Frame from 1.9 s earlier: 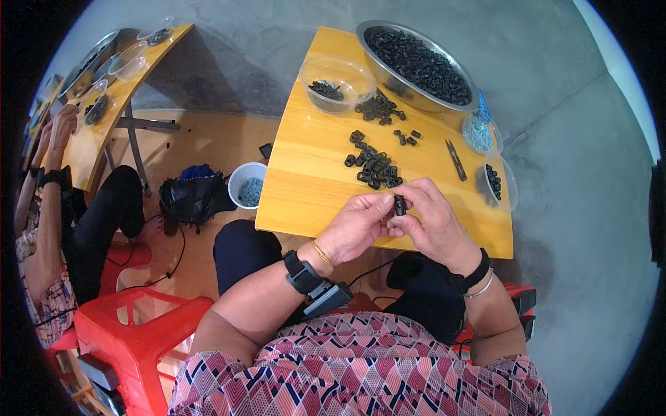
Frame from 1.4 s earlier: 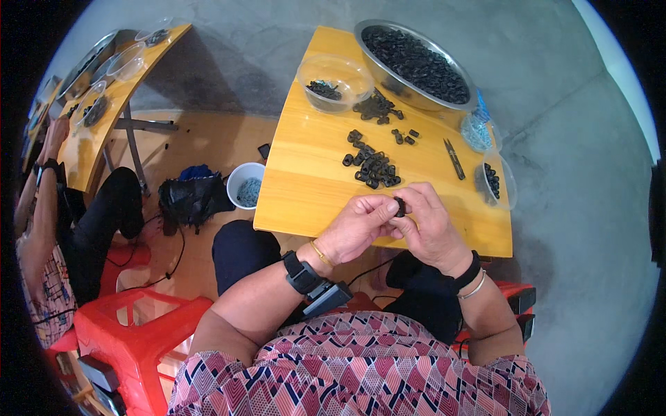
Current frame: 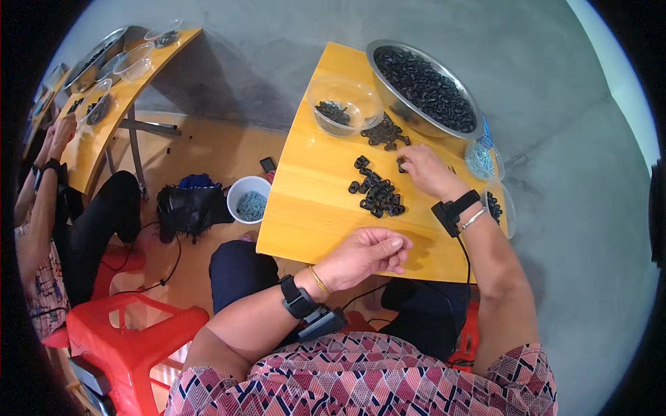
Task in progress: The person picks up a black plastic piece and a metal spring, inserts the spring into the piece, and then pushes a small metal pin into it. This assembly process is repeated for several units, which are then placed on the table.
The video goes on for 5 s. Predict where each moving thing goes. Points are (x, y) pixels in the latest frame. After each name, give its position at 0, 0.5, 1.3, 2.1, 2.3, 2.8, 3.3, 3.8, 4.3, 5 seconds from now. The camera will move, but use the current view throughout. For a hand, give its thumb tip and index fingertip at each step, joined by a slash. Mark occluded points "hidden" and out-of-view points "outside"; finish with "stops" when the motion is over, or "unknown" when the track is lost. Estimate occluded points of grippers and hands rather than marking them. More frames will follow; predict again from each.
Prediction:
black plastic housing: (401, 161) (401, 161) (406, 225) (405, 242) (400, 239) (398, 236) (400, 235) (400, 235) (402, 236) (396, 240)
pinch of small light-blue springs: hidden hidden hidden hidden hidden hidden hidden hidden (489, 137) (428, 175)
left hand: (396, 240)/(409, 246) (395, 238)/(408, 244) (389, 226)/(404, 221) (388, 228)/(402, 228) (388, 230)/(402, 232) (388, 235)/(403, 235) (390, 235)/(403, 236) (389, 233)/(405, 234) (389, 235)/(404, 235) (387, 229)/(403, 231)
right hand: (406, 166)/(401, 155) (421, 180)/(417, 170) (404, 227)/(401, 217) (475, 165)/(477, 160) (478, 154)/(483, 155) (467, 141)/(471, 151) (466, 141)/(472, 145) (471, 142)/(471, 150) (496, 132)/(491, 136) (442, 150)/(429, 157)

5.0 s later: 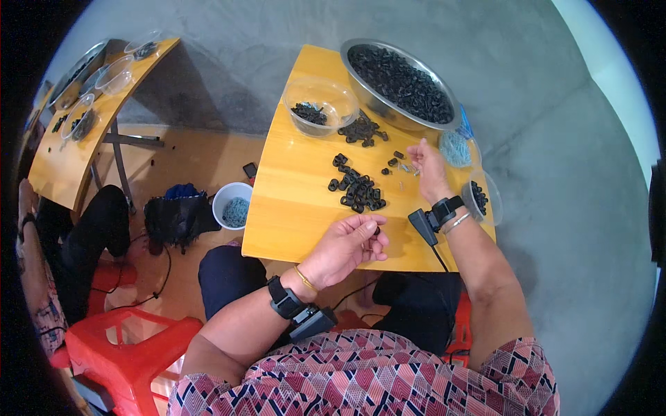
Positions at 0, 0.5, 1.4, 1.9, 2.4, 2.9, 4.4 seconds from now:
black plastic housing: (377, 230) (372, 226) (395, 283) (408, 327) (426, 324) (444, 320) (352, 252)
small metal spring: hidden (399, 195) (426, 247) (453, 336) (453, 341) (462, 332) hidden
left hand: (371, 222)/(386, 223) (367, 217)/(381, 220) (394, 279)/(407, 272) (405, 340)/(413, 317) (422, 333)/(433, 315) (433, 320)/(451, 305) (342, 253)/(354, 247)
right hand: (421, 143)/(408, 150) (408, 196)/(406, 191) (431, 246)/(425, 247) (461, 338)/(462, 330) (462, 341)/(463, 333) (467, 333)/(473, 329) (414, 246)/(414, 242)

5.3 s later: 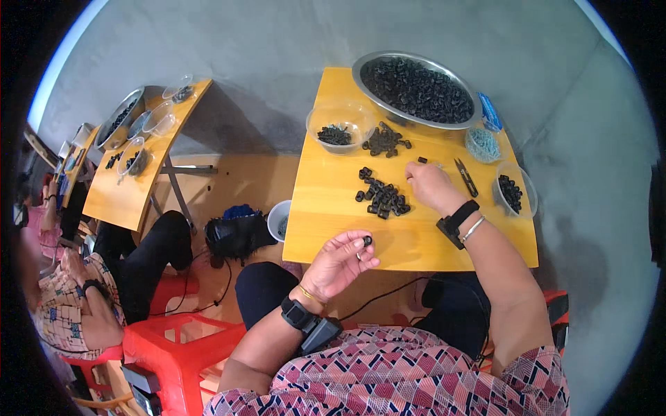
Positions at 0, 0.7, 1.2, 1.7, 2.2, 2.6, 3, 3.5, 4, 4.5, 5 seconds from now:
black plastic housing: (367, 240) (378, 243) (395, 262) (396, 272) (400, 278) (403, 277) (406, 275) (409, 276) (415, 288) (398, 260) (475, 210)
black plastic plunger: (409, 178) (421, 248) (410, 277) (402, 289) (404, 292) (410, 290) (412, 291) (414, 291) (410, 281) (406, 271) hidden
left hand: (359, 240)/(368, 233) (366, 242)/(376, 232) (382, 261)/(394, 251) (386, 267)/(398, 258) (393, 273)/(401, 243) (401, 279)/(407, 246) (404, 283)/(407, 246) (394, 269)/(401, 275) (405, 278)/(409, 282) (385, 257)/(390, 262) (388, 256)/(398, 251)
right hand: (414, 178)/(413, 175) (422, 248)/(423, 237) (410, 273)/(415, 263) (403, 284)/(411, 282) (400, 294)/(400, 271) (403, 294)/(402, 270) (408, 294)/(406, 268) (413, 290)/(410, 267) (410, 296)/(408, 276) (415, 268)/(417, 250) (481, 215)/(480, 209)

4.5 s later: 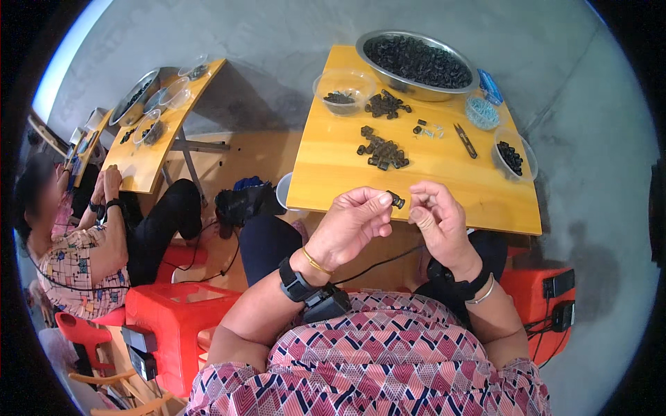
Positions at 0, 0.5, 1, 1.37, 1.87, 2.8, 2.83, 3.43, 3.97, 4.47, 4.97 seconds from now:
black plastic housing: (394, 199) (473, 164) hidden hidden hidden hidden hidden hidden hidden hidden hidden
handful of black plastic plungers: (386, 105) (386, 105) (386, 105) (386, 105) (382, 106) (409, 130) stops
black plastic housing: hidden hidden hidden hidden hidden hidden hidden (396, 186) (386, 186) (376, 186) (382, 189)
left hand: (382, 195)/(387, 201) (386, 201)/(397, 199) (370, 187)/(379, 185) stops
right hand: (412, 208)/(414, 191) (479, 169)/(478, 164) (442, 151)/(442, 147) (409, 127)/(407, 120) (382, 117)/(374, 102) (419, 137)/(411, 126) (422, 140)/(414, 127) (406, 186)/(401, 158) (426, 169)/(423, 143) (431, 150)/(429, 145) (457, 141)/(456, 140)

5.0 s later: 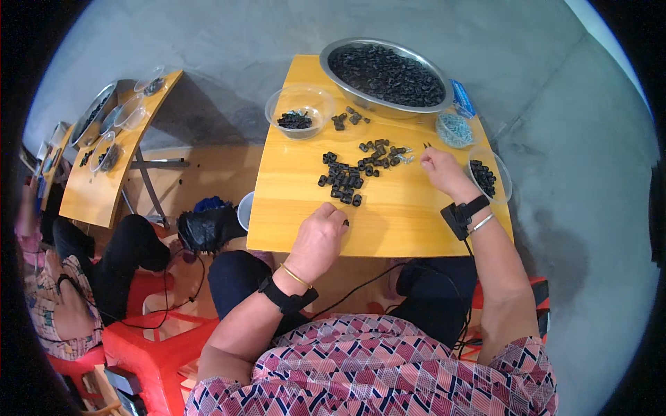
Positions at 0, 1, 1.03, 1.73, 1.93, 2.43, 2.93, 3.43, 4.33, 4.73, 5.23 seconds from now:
black plastic housing: (346, 223) (370, 245) (370, 246) (357, 225) (349, 215) (338, 217) (343, 221) (344, 220) (343, 222) (344, 225) (347, 233)
tangled small metal springs: hidden (408, 222) (408, 227) (444, 179) hidden hidden hidden hidden hidden hidden hidden
small metal spring: hidden hidden hidden hidden hidden hidden hidden hidden (387, 172) (389, 172) (393, 208)
left hand: (342, 229)/(342, 221) (365, 249)/(369, 240) (366, 251)/(370, 242) (353, 227)/(360, 222) (346, 215)/(353, 212) (334, 217)/(341, 215) (340, 223)/(345, 219) (344, 223)/(351, 220) (341, 223)/(346, 218) (340, 228)/(346, 222) (341, 235)/(349, 226)
right hand: (425, 162)/(424, 160) (417, 225)/(407, 218) (418, 231)/(408, 224) (450, 186)/(444, 181) (432, 198)/(430, 194) (430, 198)/(428, 192) (414, 157)/(416, 153) (454, 138)/(453, 136) (408, 186)/(408, 185) (393, 173)/(393, 170) (396, 210)/(397, 207)

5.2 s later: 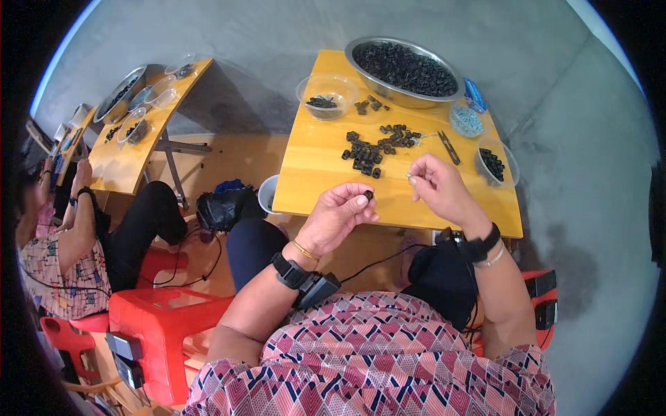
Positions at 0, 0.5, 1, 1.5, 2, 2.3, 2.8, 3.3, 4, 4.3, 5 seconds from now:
black plastic housing: (368, 196) (388, 223) (390, 243) (368, 212) (359, 203) (370, 207) (381, 218) (383, 225) (389, 227) (386, 223) (392, 230)
small metal spring: (410, 177) (399, 226) hidden hidden hidden hidden hidden hidden hidden hidden hidden
black plastic plunger: hidden hidden hidden (398, 152) (397, 164) (393, 204) (392, 220) (392, 227) (394, 234) (392, 228) (395, 239)
left hand: (362, 198)/(370, 191) (381, 226)/(388, 215) (387, 243)/(392, 238) (361, 212)/(367, 207) (352, 205)/(357, 200) (361, 207)/(369, 196) (373, 219)/(378, 210) (375, 225)/(382, 219) (385, 227)/(386, 189) (386, 229)/(385, 185) (378, 217)/(388, 227)
right hand: (413, 180)/(413, 178) (407, 228)/(408, 226) (394, 247)/(401, 240) (401, 156)/(402, 151) (401, 165)/(403, 164) (405, 200)/(400, 199) (403, 217)/(402, 216) (396, 228)/(396, 223) (397, 239)/(384, 214) (392, 240)/(384, 212) (391, 251)/(389, 219)

